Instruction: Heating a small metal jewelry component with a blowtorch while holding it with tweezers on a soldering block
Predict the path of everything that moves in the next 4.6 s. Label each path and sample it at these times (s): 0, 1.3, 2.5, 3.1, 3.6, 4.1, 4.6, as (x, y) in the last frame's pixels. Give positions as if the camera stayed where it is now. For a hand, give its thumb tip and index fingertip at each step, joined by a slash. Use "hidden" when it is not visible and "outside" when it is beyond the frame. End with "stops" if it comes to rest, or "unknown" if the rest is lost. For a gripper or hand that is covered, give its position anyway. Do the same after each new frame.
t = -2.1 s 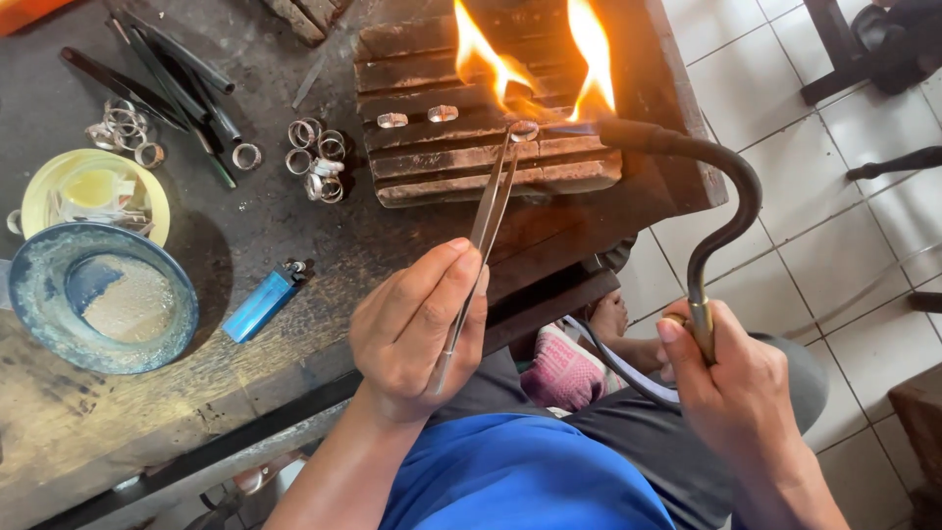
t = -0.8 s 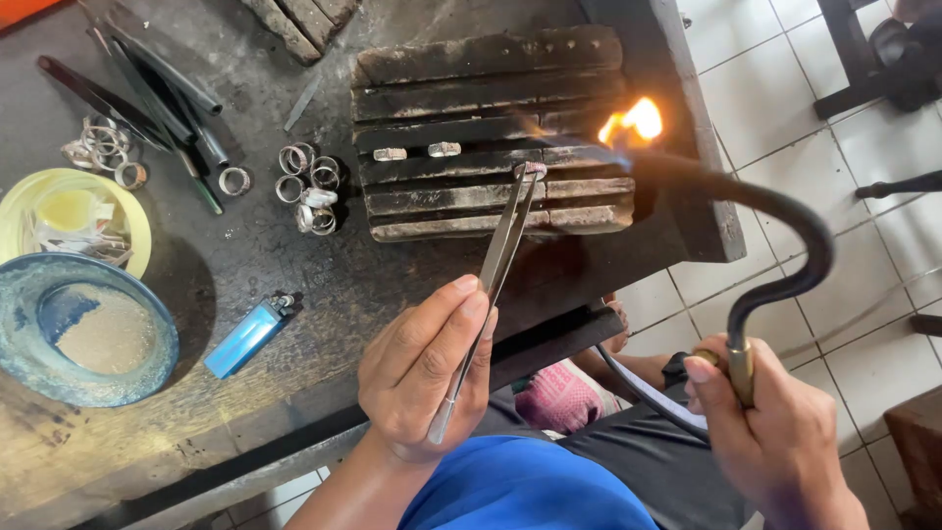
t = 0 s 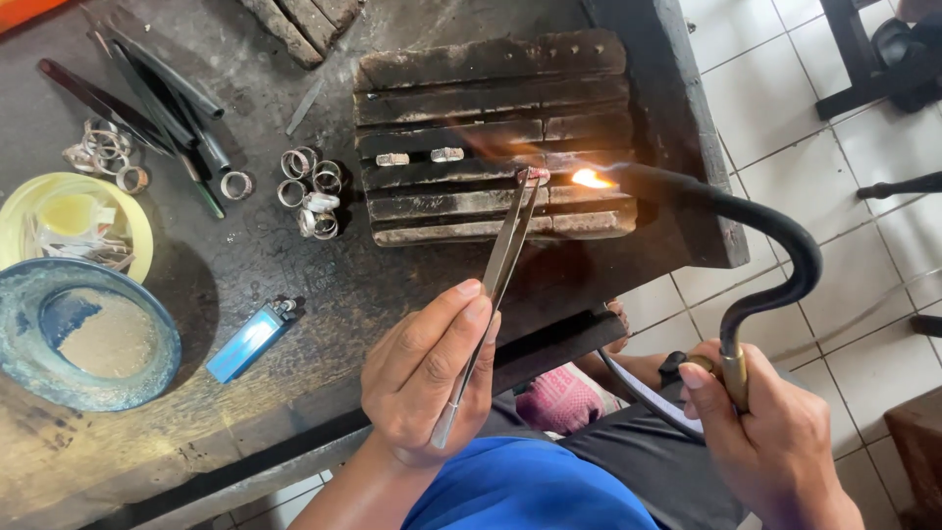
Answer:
gas blowtorch with curved black neck and brass handle: (807, 268) (780, 279) (780, 280) (795, 280) (819, 276) (801, 284) (797, 284)

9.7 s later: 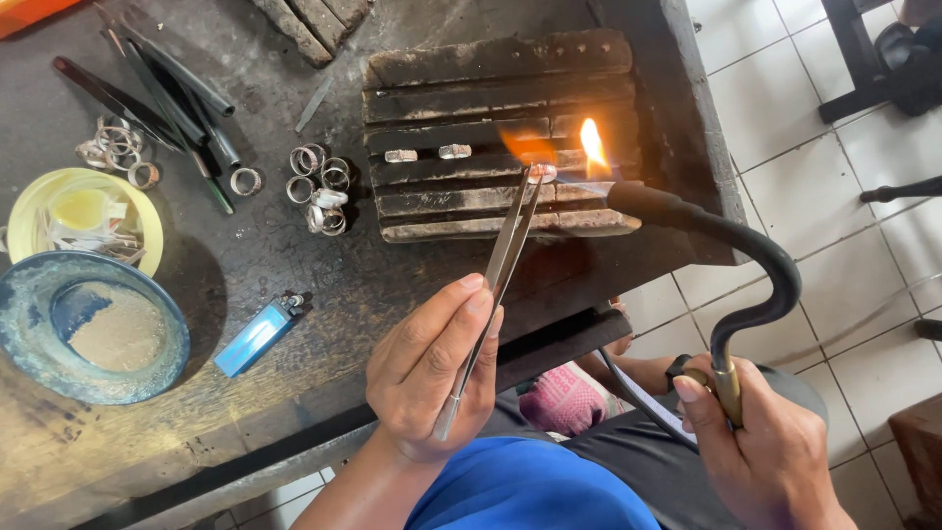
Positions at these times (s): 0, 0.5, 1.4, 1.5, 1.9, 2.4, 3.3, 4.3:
gas blowtorch with curved black neck and brass handle: (787, 286) (790, 286) (772, 276) (849, 273) (839, 259) (797, 258) (796, 259) (798, 266)
right hand: (694, 389)/(697, 382) (693, 389)/(696, 388) (686, 380)/(693, 367) (704, 370)/(708, 360) (705, 364)/(708, 356) (697, 367)/(696, 360) (692, 372)/(694, 370) (698, 384)/(699, 380)

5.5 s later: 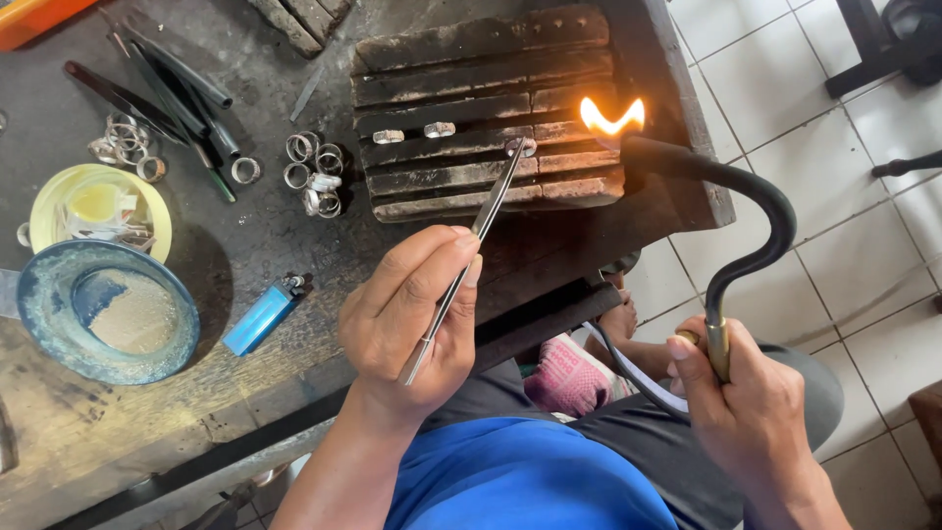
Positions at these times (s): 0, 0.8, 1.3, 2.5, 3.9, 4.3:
gas blowtorch with curved black neck and brass handle: (782, 228) (727, 241) (750, 229) (799, 230) (796, 253) (785, 257)
left hand: (472, 264)/(474, 245) (456, 269)/(445, 252) (458, 262)/(450, 240) (460, 276)/(450, 251) (465, 282)/(453, 262) (468, 282)/(458, 262)
right hand: (683, 344)/(685, 340) (663, 346)/(667, 339) (672, 339)/(677, 331) (683, 343)/(689, 340) (697, 360)/(703, 355) (691, 362)/(698, 353)

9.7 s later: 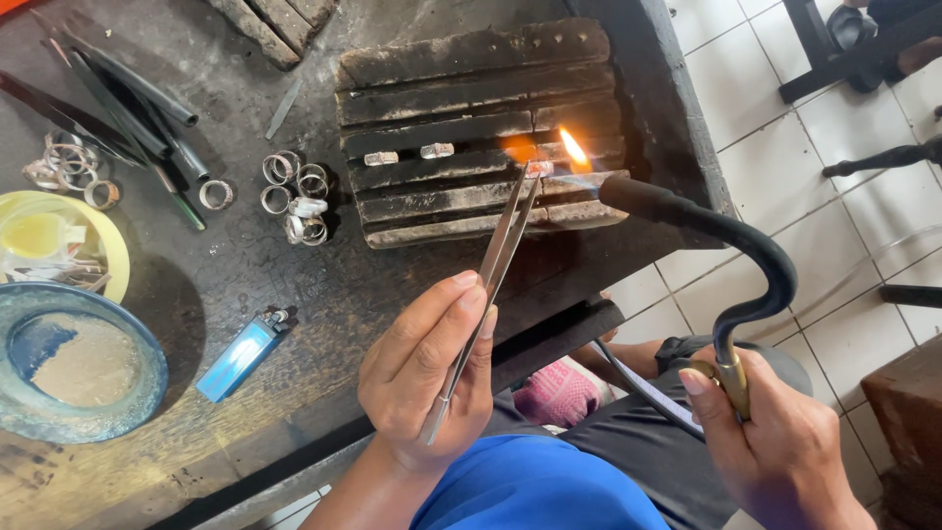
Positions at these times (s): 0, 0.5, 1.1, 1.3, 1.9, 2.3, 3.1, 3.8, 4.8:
gas blowtorch with curved black neck and brass handle: (782, 280) (784, 281) (838, 271) (878, 262) (778, 250) (848, 245) (827, 253) (813, 258) (765, 242)
long silver metal tweezers: (480, 300) (479, 300) (473, 302) (466, 303) (459, 305) (462, 304) (481, 302) (461, 304) (488, 305)
left hand: (488, 313)/(479, 299) (488, 314)/(479, 299) (484, 319)/(473, 301) (477, 318)/(462, 301) (467, 318)/(453, 296) (472, 314)/(460, 296) (488, 318)/(479, 294) (471, 313)/(455, 295) (493, 314)/(493, 300)
right hand: (699, 383)/(703, 372) (700, 383)/(701, 371) (714, 376)/(722, 356) (726, 368)/(733, 350) (692, 365)/(697, 359) (706, 360)/(710, 350) (706, 364)/(706, 358) (702, 369)/(705, 358) (690, 362)/(694, 354)

